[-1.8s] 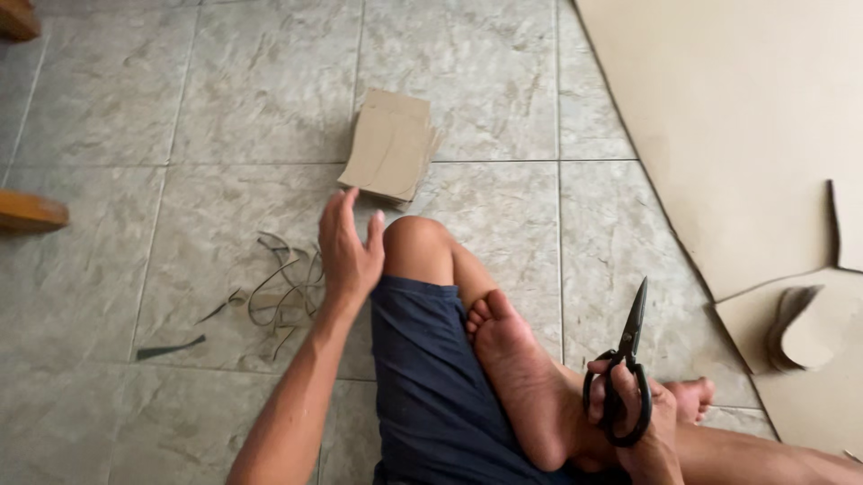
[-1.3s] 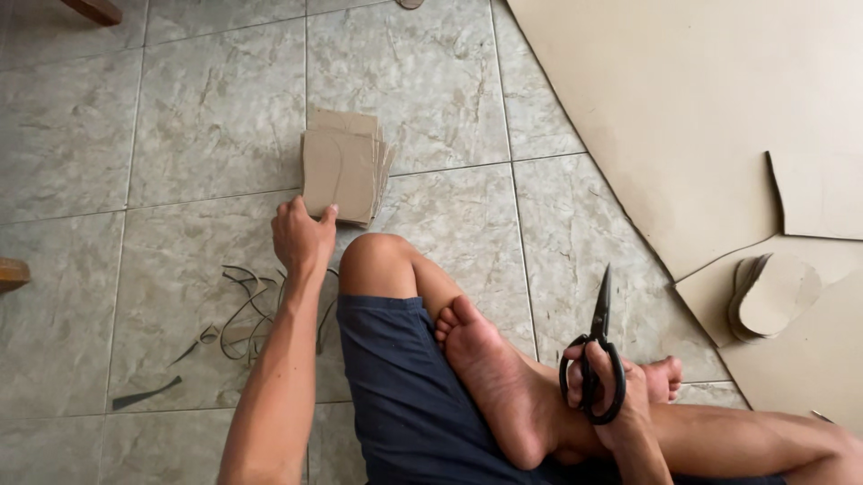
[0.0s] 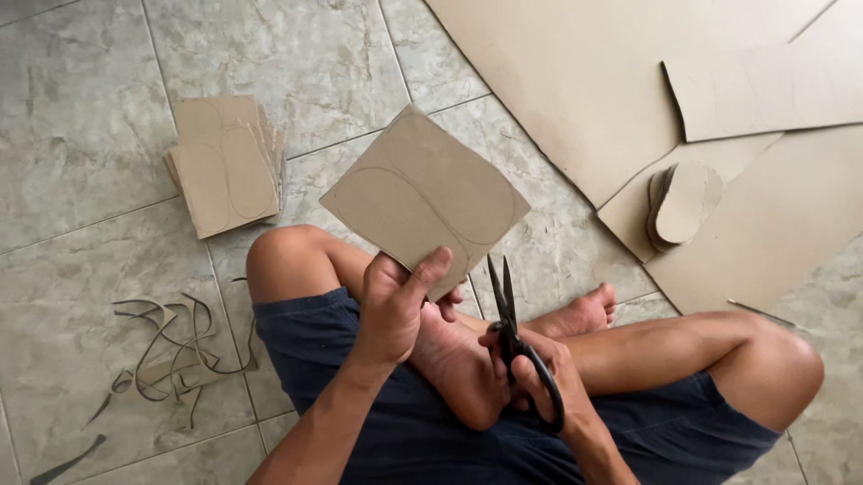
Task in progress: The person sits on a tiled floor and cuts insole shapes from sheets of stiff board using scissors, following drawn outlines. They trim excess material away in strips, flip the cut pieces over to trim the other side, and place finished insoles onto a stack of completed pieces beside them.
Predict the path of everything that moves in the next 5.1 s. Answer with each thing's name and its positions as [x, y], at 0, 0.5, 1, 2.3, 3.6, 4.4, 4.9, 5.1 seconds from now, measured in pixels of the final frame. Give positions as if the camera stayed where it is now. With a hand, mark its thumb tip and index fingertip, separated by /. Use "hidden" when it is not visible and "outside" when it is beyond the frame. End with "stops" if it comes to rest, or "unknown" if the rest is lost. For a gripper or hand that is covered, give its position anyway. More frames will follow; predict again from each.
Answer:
black scissors: [514, 342] [529, 380] [519, 379] [521, 396] [528, 403] [525, 398] [521, 409] [526, 405]
tan board piece with drawn outlines: [426, 199] [476, 235] [473, 239] [481, 296] [502, 344] [499, 353] [486, 365] [488, 346]
tan insole with dark underside: hidden hidden hidden hidden [473, 386] [465, 408] [440, 418] [425, 382]
left hand: [440, 254]/[449, 256] [474, 302]/[476, 327] [473, 308]/[474, 333] [464, 325]/[470, 346] [466, 324]/[472, 345] [482, 351]/[481, 362] [478, 369]/[487, 375] [466, 320]/[473, 341]
right hand: [518, 358]/[487, 343] [527, 407]/[481, 332] [499, 415]/[499, 368] [493, 408]/[497, 402] [505, 411]/[514, 398] [501, 420]/[504, 391] [497, 435]/[506, 406] [499, 432]/[501, 408]

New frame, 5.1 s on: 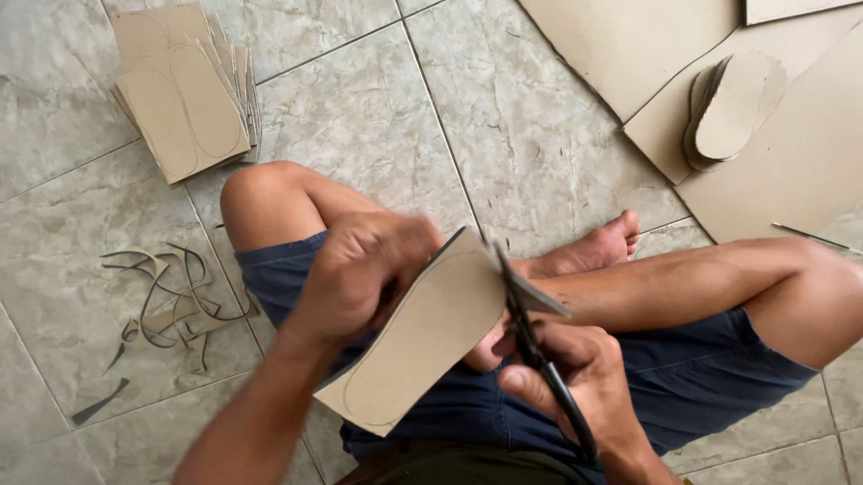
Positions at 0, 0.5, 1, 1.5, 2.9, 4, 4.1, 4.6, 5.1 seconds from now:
black scissors: [531, 348] [533, 341] [538, 344] [539, 343] [528, 355] [533, 356] [532, 353] [548, 347] [533, 315]
tan board piece with drawn outlines: [485, 294] [476, 259] [466, 215] [484, 197] [517, 224] [508, 219] [514, 233] [525, 208] [509, 221]
tan insole with dark underside: [415, 334] [418, 319] [413, 318] [416, 305] [415, 249] [461, 280] [464, 287] [490, 316] [500, 347]
left hand: [458, 267]/[470, 287] [467, 303]/[493, 286] [472, 303]/[493, 287] [467, 303]/[491, 297] [421, 256]/[431, 270] [462, 279]/[470, 288] [467, 287]/[470, 298] [489, 304]/[495, 321] [481, 300]/[500, 286]
right hand: [501, 376]/[505, 349] [516, 382]/[507, 322] [535, 391]/[505, 319] [542, 392]/[506, 323] [517, 406]/[499, 358] [500, 370]/[511, 357] [502, 366]/[509, 351] [520, 373]/[517, 330] [516, 369]/[512, 321]

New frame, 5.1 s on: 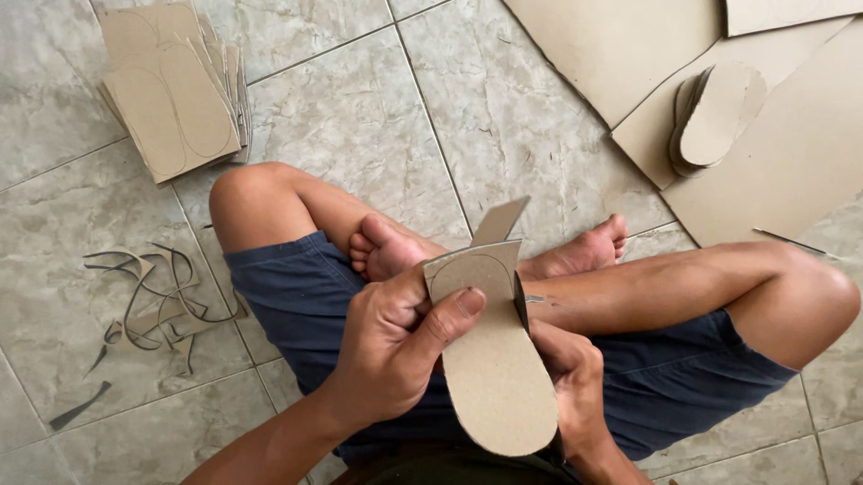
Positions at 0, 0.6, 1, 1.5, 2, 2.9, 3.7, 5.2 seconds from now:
black scissors: [523, 317] [531, 357] [525, 366] [527, 368] [516, 359] [527, 351] [527, 355] [559, 315]
tan board piece with drawn outlines: [500, 222] [492, 230] [509, 246] [510, 246] [503, 245] [481, 222] [484, 224] [493, 215]
tan insole with dark underside: [491, 348] [488, 373] [471, 382] [450, 385] [396, 346] [405, 312] [394, 278] [485, 296]
left hand: [472, 301]/[491, 288] [474, 314]/[492, 295] [473, 327]/[488, 322] [473, 339]/[485, 344] [442, 251]/[458, 284] [453, 296]/[468, 292] [446, 295]/[459, 282] [466, 268]/[487, 254]
right hand: [507, 371]/[503, 323] [483, 378]/[491, 351] [489, 373]/[485, 348] [496, 390]/[495, 349] [489, 393]/[497, 375] [514, 388]/[495, 337] [518, 396]/[484, 342] [511, 339]/[509, 324]

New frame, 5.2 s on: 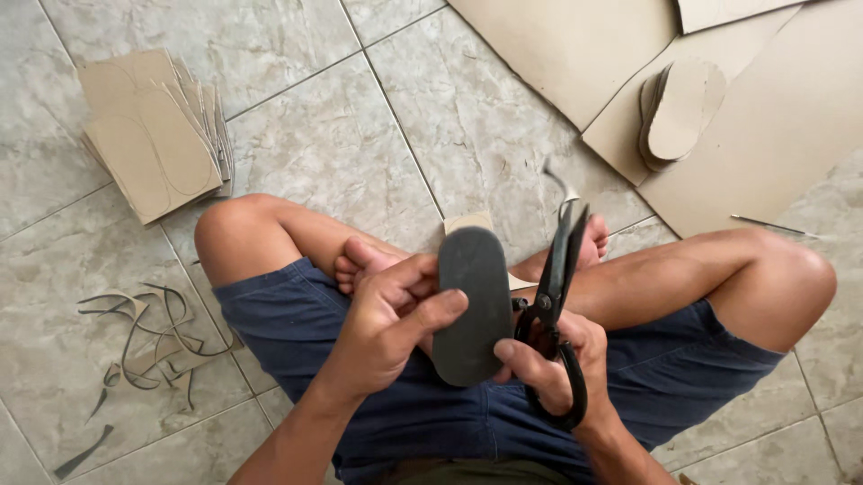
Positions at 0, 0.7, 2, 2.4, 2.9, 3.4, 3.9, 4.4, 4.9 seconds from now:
black scissors: [550, 318] [533, 304] [850, 260] [663, 194] [527, 310] [526, 352] [527, 361] [528, 365] [521, 361]
tan board piece with drawn outlines: [472, 226] [472, 226] [503, 273] [431, 220] [454, 275] [461, 340] [462, 353] [454, 371] [435, 375]
tan insole with dark underside: [472, 306] [461, 280] [806, 179] [689, 106] stops
left hand: [450, 281]/[470, 265] [443, 278]/[455, 260] [489, 253]/[535, 223] [440, 235]/[450, 222] [437, 230]/[451, 220] [458, 295]/[467, 288] [457, 302]/[469, 289] [465, 319]/[479, 308] [461, 328]/[475, 323]
right hand: [505, 346]/[502, 331] [503, 309]/[501, 313] [743, 232]/[754, 233] [633, 192]/[632, 213] [506, 334]/[491, 323] [498, 347]/[487, 297] [487, 367]/[492, 350] [490, 373]/[492, 349] [487, 384]/[490, 349]

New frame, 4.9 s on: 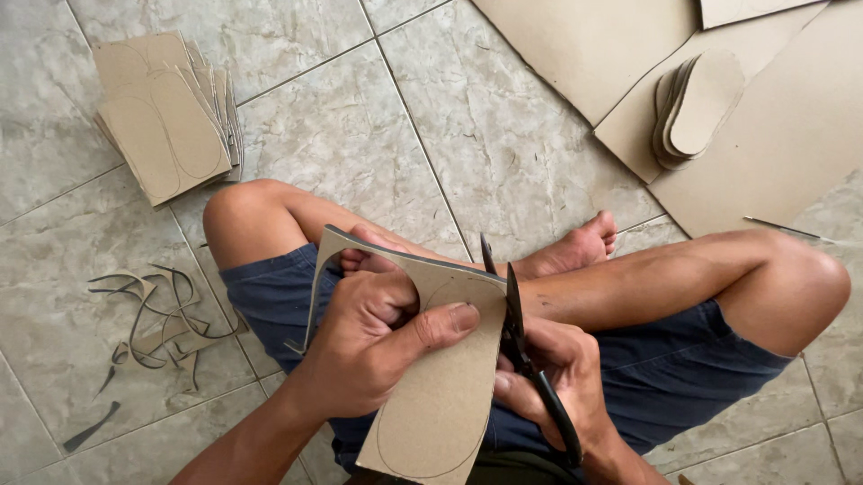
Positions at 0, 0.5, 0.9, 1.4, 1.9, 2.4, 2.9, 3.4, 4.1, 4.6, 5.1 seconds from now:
black scissors: [522, 356] [522, 359] [508, 364] [508, 335] [513, 351] [518, 350] [515, 357] [512, 367] [518, 364] [536, 374] [540, 372]
tan board piece with drawn outlines: [434, 364] [413, 372] [369, 352] [383, 297] [383, 308] [393, 290] [380, 264] [385, 254] [418, 262] [446, 303] [459, 326]
left hand: [462, 318]/[477, 315] [464, 336]/[457, 351] [433, 288]/[379, 303] [438, 275]/[442, 275] [447, 290]/[454, 301] [451, 299]/[462, 284] [444, 298]/[455, 289] [439, 305]/[439, 302] [440, 284]/[445, 299] [464, 316]/[474, 326] [459, 309]/[476, 291]
right hand: [487, 376]/[492, 342] [488, 390]/[489, 350] [488, 404]/[483, 374] [485, 367]/[474, 326] [503, 390]/[484, 346] [517, 393]/[496, 357] [507, 399]/[488, 356] [514, 416]/[485, 368] [491, 403]/[498, 372] [499, 393]/[500, 368] [494, 381]/[494, 353]

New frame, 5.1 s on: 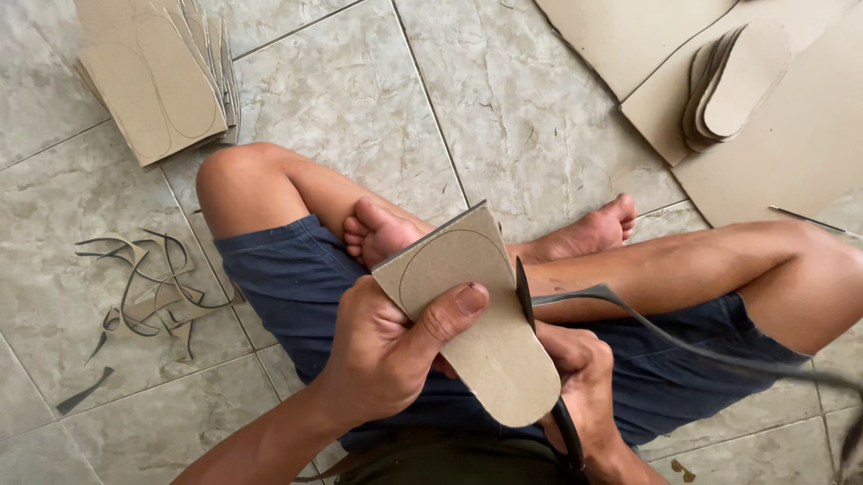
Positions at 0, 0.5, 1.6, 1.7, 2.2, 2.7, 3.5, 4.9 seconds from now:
black scissors: [545, 358] [535, 361] [529, 356] [531, 356] [531, 337] [537, 349] stops
tan board piece with drawn outlines: [469, 313] [470, 337] [452, 368] [453, 371] [423, 293] [415, 300] [399, 281] [391, 276]
left hand: [471, 296]/[489, 276] [476, 312]/[491, 329] [469, 336]/[486, 346] [467, 346]/[488, 360] [460, 294]/[480, 272] [448, 290]/[479, 291] [448, 279]/[457, 279] [435, 301]/[444, 296]
right hand: [497, 366]/[498, 336] [489, 372]/[491, 346] [497, 377]/[505, 358] [504, 383]/[501, 352] [510, 381]/[494, 329] [525, 391]/[486, 327] [531, 401]/[505, 355] [531, 423]/[527, 376]

